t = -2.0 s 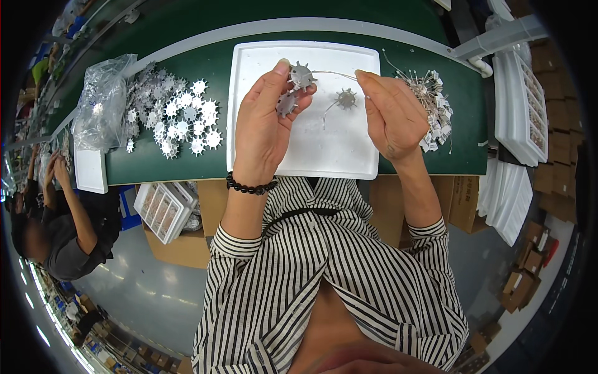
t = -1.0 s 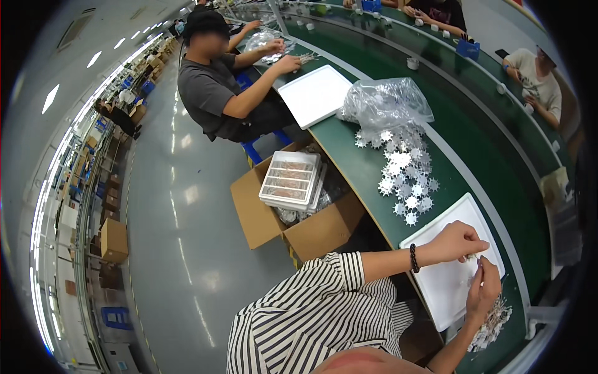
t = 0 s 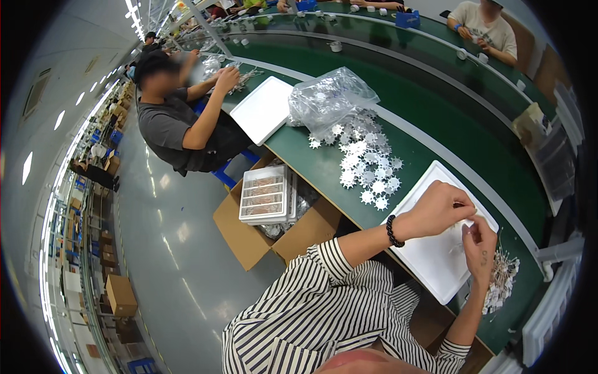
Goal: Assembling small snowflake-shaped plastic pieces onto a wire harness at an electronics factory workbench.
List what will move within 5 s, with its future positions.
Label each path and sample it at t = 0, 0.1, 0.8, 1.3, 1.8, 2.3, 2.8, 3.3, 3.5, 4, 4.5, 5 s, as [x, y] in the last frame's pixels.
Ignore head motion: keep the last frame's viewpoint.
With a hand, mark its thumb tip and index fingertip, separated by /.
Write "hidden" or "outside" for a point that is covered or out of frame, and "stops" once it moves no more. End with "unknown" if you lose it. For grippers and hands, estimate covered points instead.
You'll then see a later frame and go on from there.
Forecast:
silver snowflake-shaped piece: hidden hidden [428, 197] [435, 208] [430, 212] [435, 218] [454, 221] [461, 235] [450, 221] [466, 245] stops
thin wire harness with white connector: hidden hidden hidden [442, 208] [435, 216] [440, 211] [444, 206] [442, 212] [431, 209] [452, 236] stops
left hand: [469, 215]/[466, 215] [469, 217]/[465, 218] [427, 181]/[440, 169] [438, 194]/[447, 177] [437, 198]/[449, 185] [441, 194]/[451, 187] [441, 200]/[436, 207] [426, 196]/[419, 201] [417, 198]/[412, 196] [359, 181]/[341, 154] [369, 183]/[354, 156] [366, 171]/[360, 153]
right hand: [467, 232]/[464, 226] [465, 230]/[463, 225] [471, 221]/[461, 215] [449, 219]/[450, 217] [441, 227]/[442, 222] [427, 226]/[441, 206] [445, 227]/[455, 215] [451, 239]/[458, 232] [441, 229]/[454, 221] [506, 254]/[515, 248] [500, 245]/[500, 241] [533, 243]/[533, 237]

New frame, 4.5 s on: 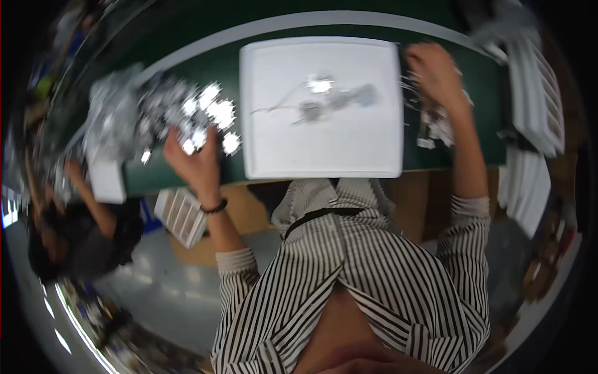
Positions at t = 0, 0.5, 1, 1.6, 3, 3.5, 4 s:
handful of silver snowflake pieces: hidden [187, 129] [189, 122] [167, 122] [228, 111] [242, 127] [246, 120]
thin wire harness with white connector: hidden [448, 40] [438, 45] [423, 53] hidden [270, 108] [266, 95]
left hand: [211, 131]/[175, 128] [197, 126]/[177, 119] [205, 117]/[194, 121] [173, 107]/[172, 115] [210, 84]/[229, 65] [222, 89]/[245, 67] [230, 85]/[251, 66]
right hand: [411, 58]/[408, 53] [457, 32]/[450, 26] [437, 52]/[432, 43] [424, 64]/[420, 55] [296, 76]/[292, 70] [283, 115]/[285, 122] [280, 101]/[282, 108]

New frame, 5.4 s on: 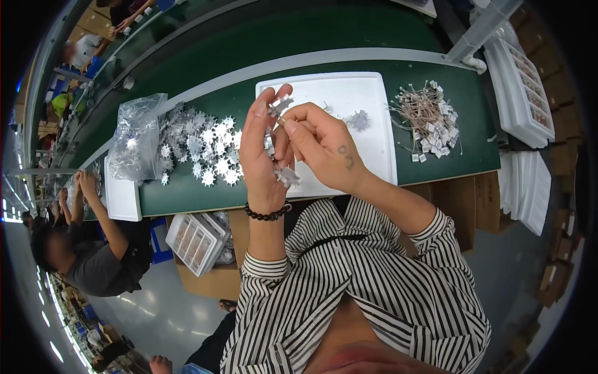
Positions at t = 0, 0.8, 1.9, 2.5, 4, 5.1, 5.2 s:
handful of silver snowflake pieces: [278, 140] [297, 148] [249, 151] [377, 236] [397, 262] [423, 236] [426, 236]
thin wire harness with white connector: [281, 120] [298, 113] hidden hidden hidden hidden hidden
empty open cardboard box: [439, 204] [439, 204] [439, 204] [444, 206] [381, 327] [387, 319] [406, 312]
left hand: [255, 113]/[271, 93] [288, 117]/[293, 105] [250, 116]/[258, 114] [386, 203]/[403, 216] [413, 256]/[414, 264] [438, 236]/[435, 238] [442, 236]/[439, 240]
right hand: [292, 123]/[280, 127] [303, 126]/[301, 121] [445, 119]/[448, 110] [422, 231]/[438, 228] [363, 307]/[360, 308] [381, 294]/[375, 296] [400, 289]/[394, 290]

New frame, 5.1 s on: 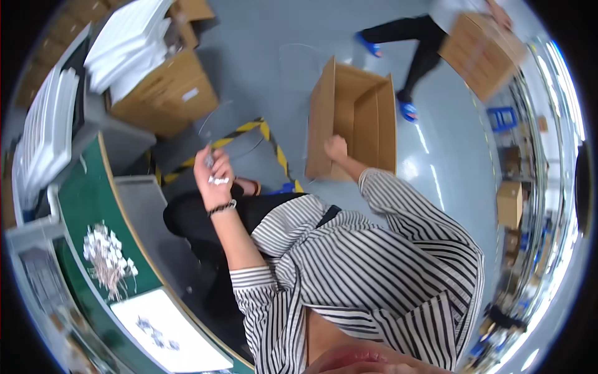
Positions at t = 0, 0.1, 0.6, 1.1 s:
handful of silver snowflake pieces: [214, 171] [213, 166] [221, 189] [224, 206]
empty open cardboard box: [352, 123] [336, 103] [258, 46] [230, 72]
left hand: [208, 149]/[211, 154] [206, 144]/[212, 146] [212, 170]/[223, 156] [210, 190]/[213, 178]
right hand: [325, 143]/[329, 149] [309, 125]/[314, 129] [231, 66]/[233, 59] [199, 102]/[198, 96]

